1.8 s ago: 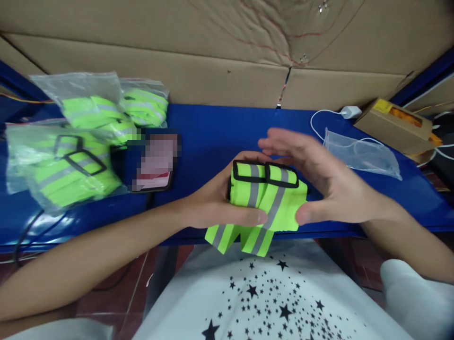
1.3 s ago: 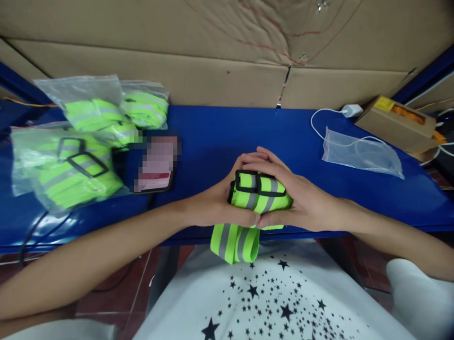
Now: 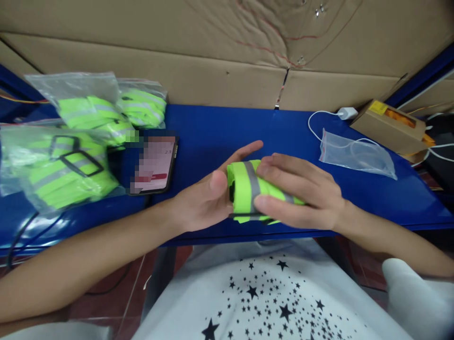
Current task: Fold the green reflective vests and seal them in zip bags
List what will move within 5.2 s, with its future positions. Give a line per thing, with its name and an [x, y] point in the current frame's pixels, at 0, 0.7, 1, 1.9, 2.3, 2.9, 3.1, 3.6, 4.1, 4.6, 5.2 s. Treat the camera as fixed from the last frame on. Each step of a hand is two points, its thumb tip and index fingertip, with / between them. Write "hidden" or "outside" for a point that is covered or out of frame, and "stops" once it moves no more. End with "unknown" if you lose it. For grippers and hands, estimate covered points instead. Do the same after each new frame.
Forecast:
green reflective vest: [257, 191] [253, 175] [255, 172] [251, 171] [258, 180] [242, 160] [241, 161] [248, 168] [236, 157] [234, 147] [233, 144]
clear zip bag: [357, 155] [357, 155] [357, 155] [286, 132] [262, 142] [294, 114] [297, 109] [268, 130] [271, 124] [269, 130] [268, 122]
left hand: [231, 186]/[264, 148] [258, 203]/[268, 155] [265, 207]/[263, 154] [259, 189]/[258, 158] [261, 198]/[270, 170] [255, 162]/[251, 143] [250, 160]/[253, 136] [257, 173]/[260, 156] [250, 157]/[237, 131] [245, 144]/[241, 129] [247, 146]/[244, 130]

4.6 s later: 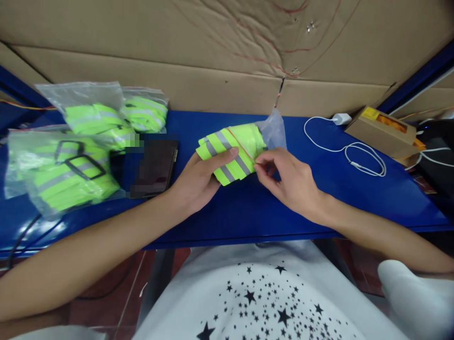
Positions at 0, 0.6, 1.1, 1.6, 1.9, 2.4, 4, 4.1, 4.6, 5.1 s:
green reflective vest: [231, 152] [230, 149] [230, 148] [247, 167] [248, 168] [250, 170] [279, 195] [286, 195] [277, 191] [292, 185]
clear zip bag: [262, 137] [262, 129] [260, 138] [275, 142] [270, 147] [275, 164] [286, 199] [291, 198] [277, 190] [299, 171]
left hand: [241, 149]/[238, 135] [243, 151]/[240, 136] [242, 143]/[237, 129] [254, 181]/[256, 154] [248, 181]/[247, 160] [252, 186]/[249, 155] [255, 212]/[275, 210] [258, 219]/[277, 234] [253, 212]/[280, 207] [261, 213]/[262, 147]
right hand: [261, 170]/[257, 167] [260, 161]/[266, 164] [260, 173]/[262, 177] [257, 181]/[273, 183] [266, 178]/[265, 182] [254, 196]/[253, 151] [264, 215]/[249, 169] [264, 216]/[249, 170] [262, 213]/[252, 168] [352, 144]/[317, 116]

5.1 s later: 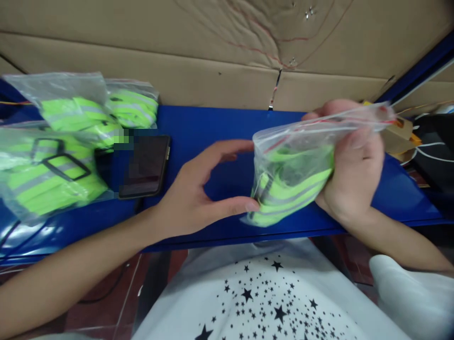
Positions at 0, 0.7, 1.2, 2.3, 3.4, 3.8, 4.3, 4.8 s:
green reflective vest: [291, 184] [260, 199] [258, 232] [262, 236] [263, 235] [264, 235] [262, 230] [264, 229]
clear zip bag: [298, 168] [260, 187] [259, 224] [262, 230] [263, 229] [263, 229] [261, 225] [263, 225]
left hand: [259, 213]/[259, 143] [246, 165]/[252, 157] [259, 187]/[266, 182] [259, 196]/[255, 163] [258, 192]/[257, 198] [231, 168]/[231, 159] [176, 155]/[165, 129] unknown
right hand: [358, 139]/[319, 108] [261, 159]/[261, 147] [271, 197]/[265, 184] [257, 187]/[252, 181] [262, 182]/[255, 177] [259, 180]/[253, 178] stops

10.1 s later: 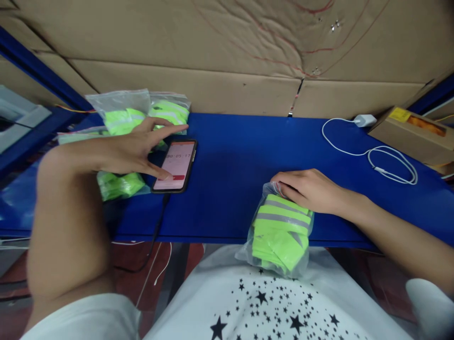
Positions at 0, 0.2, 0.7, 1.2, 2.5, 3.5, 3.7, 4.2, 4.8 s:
green reflective vest: [281, 232] [281, 232] [279, 233] [276, 236] [260, 240] [256, 240] [252, 230] [247, 211] [252, 219]
clear zip bag: [280, 229] [280, 229] [279, 229] [275, 226] [261, 231] [259, 231] [253, 221] [249, 204] [253, 211]
left hand: [174, 175]/[184, 128] [178, 167]/[187, 126] [277, 202]/[276, 179] [268, 180]/[265, 185] [271, 187]/[266, 188] [268, 183]/[263, 179] [259, 168]/[253, 165] [255, 168]/[253, 164] [260, 175]/[257, 171]
right hand: [277, 186]/[272, 189] [278, 186]/[272, 189] [283, 191]/[276, 193] [277, 174]/[272, 179] [278, 196]/[276, 193] [287, 161]/[280, 166] [276, 181]/[270, 177] [283, 171]/[279, 163] [280, 178]/[284, 177]

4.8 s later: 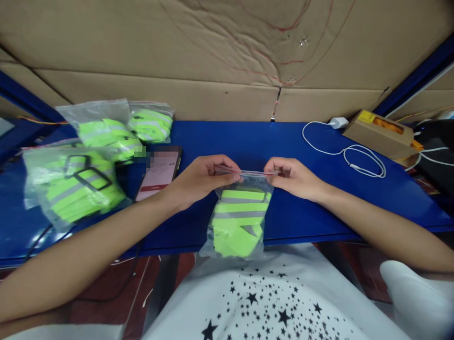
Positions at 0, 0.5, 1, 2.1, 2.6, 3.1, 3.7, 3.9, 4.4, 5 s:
green reflective vest: [239, 222] [245, 233] [244, 235] [244, 233] [244, 219] [224, 136] [209, 136] [194, 130] [186, 129] [186, 129]
clear zip bag: [240, 214] [245, 226] [244, 228] [243, 228] [244, 212] [221, 130] [207, 134] [196, 127] [186, 129] [186, 129]
bagged green vest with black buckles: [79, 188] [79, 188] [79, 188] [79, 188] [79, 188] [79, 188] [79, 188] [74, 184] [137, 138] [222, 115]
left hand: [244, 178]/[242, 175] [250, 186]/[246, 184] [248, 186]/[244, 189] [236, 184]/[237, 189] [231, 168]/[234, 170] [192, 120]/[188, 106] [74, 164]/[42, 133] [76, 172]/[49, 152] [122, 133]/[74, 80] [208, 90]/[199, 85]
right hand: [264, 180]/[268, 179] [260, 185]/[264, 186] [259, 187]/[263, 188] [261, 188]/[261, 189] [263, 169]/[263, 172] [257, 179]/[256, 157] [226, 149]/[216, 126] [202, 144]/[196, 130] [181, 118]/[188, 124] [224, 91]/[228, 95]

